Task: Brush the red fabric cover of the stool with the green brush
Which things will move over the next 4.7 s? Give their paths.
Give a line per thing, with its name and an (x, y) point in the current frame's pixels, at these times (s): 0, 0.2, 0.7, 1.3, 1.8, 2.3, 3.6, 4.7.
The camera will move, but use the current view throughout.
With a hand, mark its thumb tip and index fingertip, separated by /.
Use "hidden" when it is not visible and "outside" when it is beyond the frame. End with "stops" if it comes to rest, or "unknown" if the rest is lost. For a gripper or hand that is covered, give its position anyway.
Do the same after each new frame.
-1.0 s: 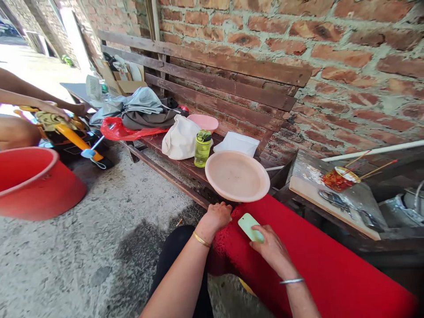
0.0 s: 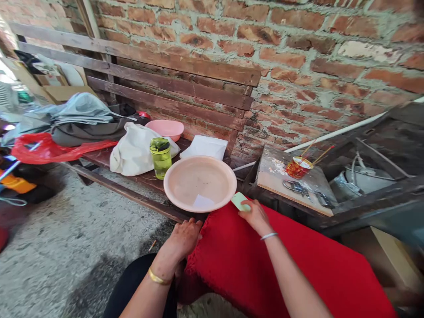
light green brush: (241, 203) (244, 201) (246, 204) (249, 209) (325, 253) (307, 240) (323, 248) (401, 307)
left hand: (199, 236)/(202, 227) (202, 235)/(205, 223) (214, 237)/(212, 219) (220, 244)/(214, 220) (218, 241)/(214, 221) (219, 243)/(215, 220) (214, 242)/(215, 223) (208, 239)/(211, 221)

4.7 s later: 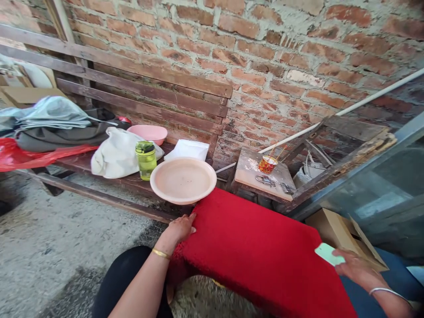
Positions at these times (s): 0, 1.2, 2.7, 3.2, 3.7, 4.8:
light green brush: (330, 255) hidden (350, 281) (359, 302) (229, 238) hidden
left hand: (192, 229)/(194, 214) (195, 224)/(191, 218) (194, 225)/(188, 223) (195, 226)/(189, 224) (188, 222)/(186, 221) (188, 221)/(187, 217)

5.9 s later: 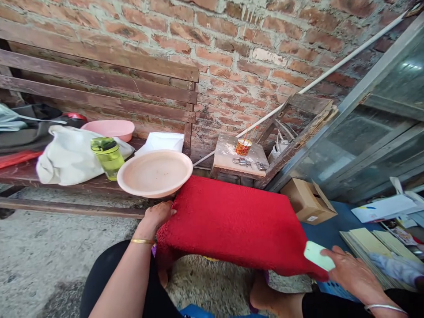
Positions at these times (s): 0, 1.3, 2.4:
light green brush: hidden (283, 254) (219, 238)

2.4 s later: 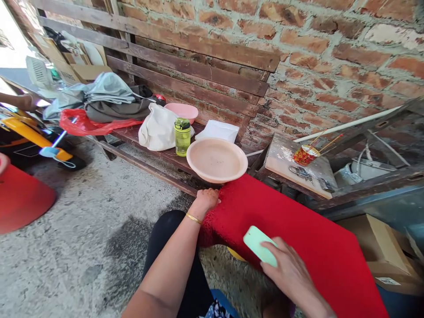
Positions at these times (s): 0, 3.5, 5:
light green brush: (262, 246) hidden (268, 198)
left hand: (219, 200)/(218, 196) (208, 200)/(208, 202) (223, 211)/(222, 201)

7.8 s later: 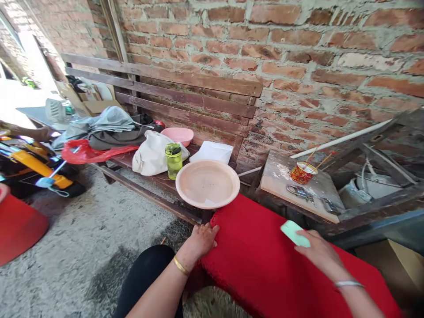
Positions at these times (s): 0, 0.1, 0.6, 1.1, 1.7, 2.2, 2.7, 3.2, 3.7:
light green brush: (295, 234) (266, 219) (276, 220) (268, 213) (261, 204) (394, 288) (234, 213) (392, 302) (299, 253)
right hand: (301, 246)/(296, 237) (269, 229)/(265, 219) (279, 233)/(276, 222) unknown

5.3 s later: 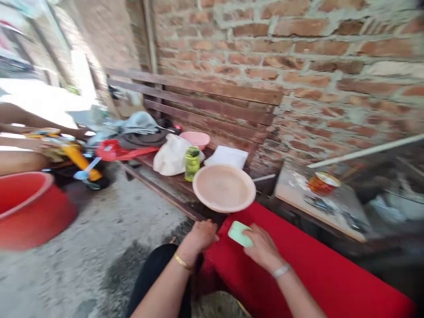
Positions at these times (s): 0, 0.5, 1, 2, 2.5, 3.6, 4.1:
light green brush: (241, 234) (351, 308) (321, 289) (231, 281) hidden outside (235, 234)
left hand: (217, 239)/(215, 234) (216, 238)/(215, 236) (210, 235)/(209, 232) (212, 233)/(213, 227) (219, 234)/(220, 229) (215, 236)/(215, 233) (217, 228)/(217, 226)
right hand: (252, 252)/(242, 240) outside/(348, 310) (318, 303)/(302, 281) (244, 311)/(232, 285) unknown

